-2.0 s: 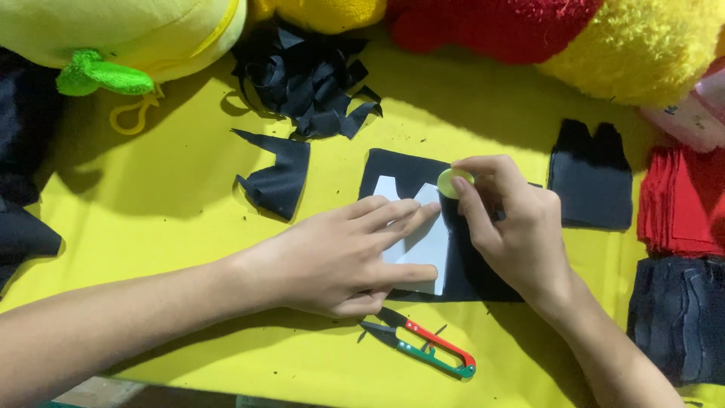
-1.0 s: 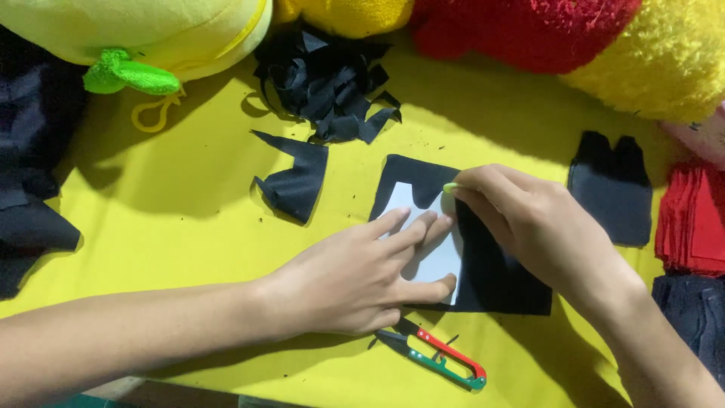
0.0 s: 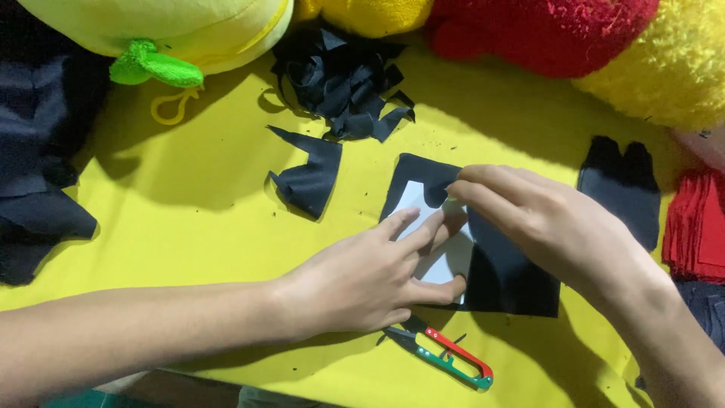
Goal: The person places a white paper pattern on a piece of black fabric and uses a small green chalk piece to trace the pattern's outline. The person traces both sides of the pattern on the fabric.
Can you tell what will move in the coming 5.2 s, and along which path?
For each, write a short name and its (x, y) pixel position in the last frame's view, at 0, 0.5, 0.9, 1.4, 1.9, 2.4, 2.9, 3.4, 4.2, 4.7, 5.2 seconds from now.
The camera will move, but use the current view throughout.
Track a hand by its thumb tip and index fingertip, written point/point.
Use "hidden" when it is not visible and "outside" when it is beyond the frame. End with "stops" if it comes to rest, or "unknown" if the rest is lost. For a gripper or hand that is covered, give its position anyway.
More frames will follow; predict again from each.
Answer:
round green tailor's chalk: (451, 194) (441, 201) (431, 207) (431, 200) (432, 190) (429, 172) (410, 175) (394, 175) hidden hidden (472, 209)
left hand: (417, 310)/(460, 278) (416, 309)/(459, 280) (412, 311)/(462, 284) (404, 307)/(448, 283) (405, 306)/(447, 290) (403, 305)/(447, 287) (407, 300)/(449, 289) (409, 306)/(449, 291) (408, 301)/(460, 287) (404, 297)/(460, 282) (402, 296)/(451, 291)
right hand: (503, 213)/(459, 191) (480, 233)/(438, 209) (440, 214)/(437, 205) (432, 195)/(428, 197) (429, 185)/(429, 203) (426, 166)/(424, 178) (414, 184)/(410, 182) (398, 180)/(393, 166) (443, 237)/(393, 209) (400, 248)/(399, 250) (476, 223)/(482, 204)

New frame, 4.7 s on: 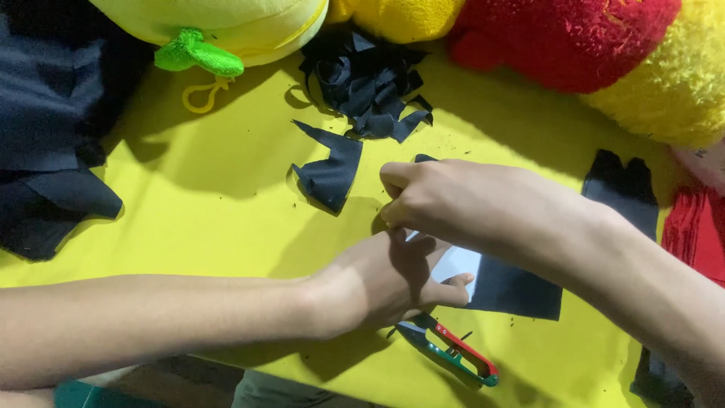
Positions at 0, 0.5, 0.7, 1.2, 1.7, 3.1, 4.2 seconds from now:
round green tailor's chalk: hidden (495, 206) (490, 260) (490, 256) (491, 231) hidden (510, 273)
white paper vest pattern: (445, 252) (444, 240) (441, 237) (436, 240) (435, 242) (439, 220) (445, 241)
left hand: (419, 291)/(474, 279) (418, 290)/(465, 287) (424, 294)/(461, 277) (434, 309)/(465, 287) (467, 306)/(474, 244) (439, 311)/(446, 288) (431, 251)/(424, 271)
right hand: (422, 241)/(421, 243) (498, 219)/(504, 202) (486, 273)/(489, 249) (491, 265)/(490, 253) (482, 239)/(481, 230) (429, 284)/(420, 292) (516, 280)/(512, 272)

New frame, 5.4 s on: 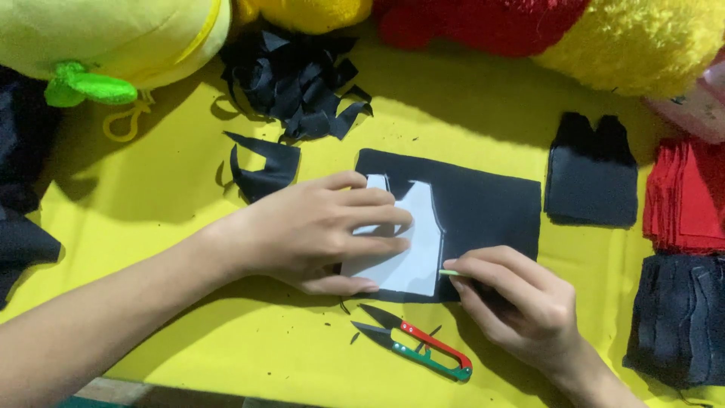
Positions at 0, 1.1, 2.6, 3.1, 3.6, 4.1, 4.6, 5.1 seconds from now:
round green tailor's chalk: (450, 272) (450, 270) (449, 278) (450, 275) (453, 273) (447, 271) (445, 281) (455, 294)
left hand: (380, 290)/(401, 246) (380, 283)/(398, 243) (382, 267)/(402, 247) (380, 276)/(400, 249) stops
right hand: (455, 279)/(453, 270) (458, 276)/(452, 267) (459, 282)/(449, 264) (446, 272)/(455, 255) (455, 266)/(460, 259) (450, 265)/(459, 262) (442, 278)/(460, 279) (453, 292)/(472, 288)

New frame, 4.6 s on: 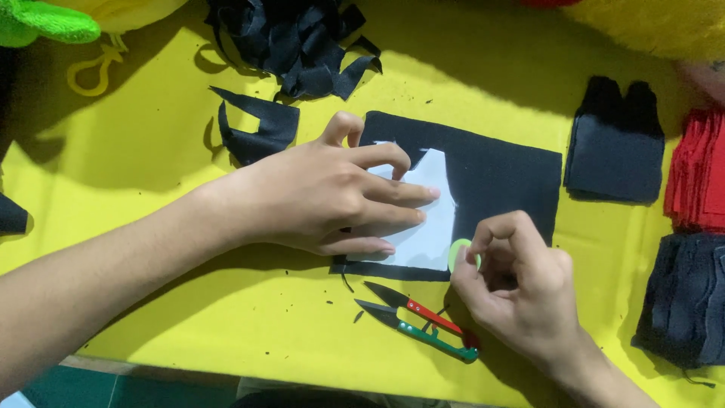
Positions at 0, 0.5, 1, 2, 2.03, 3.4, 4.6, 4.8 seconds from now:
round green tailor's chalk: (462, 256) (472, 270) (449, 279) (358, 265) (350, 266) (567, 173) (480, 172) (421, 160)
white paper vest pattern: (404, 210) (405, 209) (405, 210) (399, 207) (398, 207) (315, 187) (290, 177) (288, 178)
left hand: (393, 252)/(417, 221) (394, 254)/(418, 221) (393, 252)/(415, 220) (386, 250)/(404, 221) (386, 250)/(404, 222) (399, 185)/(407, 102) (371, 201)/(386, 117) (371, 199)/(388, 113)
right hand: (458, 253)/(479, 254) (470, 268)/(492, 264) (452, 291)/(460, 283) (382, 287)/(364, 265) (375, 283)/(357, 266) (575, 164)/(563, 147) (496, 182)/(488, 174) (426, 173)/(424, 159)

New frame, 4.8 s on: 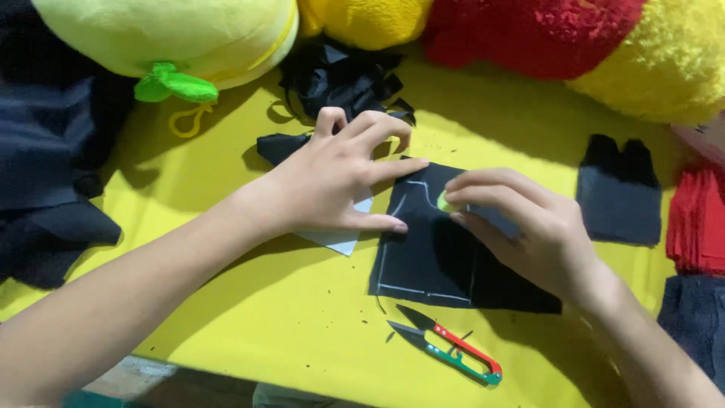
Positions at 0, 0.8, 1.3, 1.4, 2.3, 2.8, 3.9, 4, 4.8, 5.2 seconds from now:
round green tailor's chalk: (450, 202) (405, 199) (403, 200) (403, 199) (408, 184) (416, 183) (405, 193) (402, 196) (545, 213) (535, 222)
white paper vest pattern: (334, 212) (336, 201) (336, 202) (336, 202) (336, 202) (337, 202) (338, 202) (337, 202) (332, 202) (335, 195)
left hand: (403, 232)/(420, 163) (403, 236)/(419, 167) (401, 239)/(421, 166) (402, 239)/(417, 167) (401, 241)/(416, 152) (403, 242)/(414, 151) (403, 241)/(413, 145) (403, 241)/(413, 146) (407, 204)/(407, 169) (409, 177)/(386, 164)
right hand: (454, 213)/(453, 201) (416, 207)/(408, 197) (416, 204)/(408, 198) (415, 202)/(408, 197) (415, 189)/(409, 179) (423, 186)/(419, 180) (412, 196)/(400, 189) (408, 199)/(398, 191) (557, 197)/(548, 197) (544, 214)/(542, 205)

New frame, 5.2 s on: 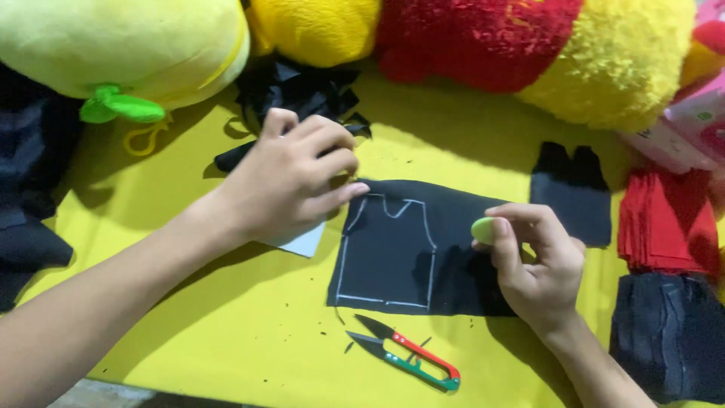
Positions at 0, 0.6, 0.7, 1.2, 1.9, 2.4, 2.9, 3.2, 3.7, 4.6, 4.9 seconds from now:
round green tailor's chalk: (486, 230) (517, 224) (519, 240) hidden hidden hidden hidden hidden (555, 230) (516, 282) (513, 286)
white paper vest pattern: (292, 210) (330, 205) (371, 227) (487, 255) (482, 252) (479, 250) (465, 247) (462, 246) (475, 252) stops
rectangular black fabric piece: (431, 249) (436, 249) (436, 249) (436, 249) (437, 249) (438, 247) (420, 234) stops
left hand: (364, 191)/(342, 178) (376, 169)/(325, 152) (428, 146)/(385, 133) (457, 171)/(431, 161) (373, 196)/(364, 173) (381, 183)/(376, 175) (357, 166)/(369, 152) (434, 266)/(434, 224) (466, 335)/(470, 283) (469, 339)/(489, 280) (467, 339)/(492, 280)
right hand: (494, 222)/(493, 214) (532, 214)/(525, 212) (535, 235)/(492, 229) (526, 256)/(528, 290) (522, 254)/(535, 279) (519, 250)/(535, 281) (499, 254)/(520, 278) (496, 250)/(516, 271) (546, 231)/(562, 209) (523, 267)/(559, 308) (519, 271)/(559, 306)

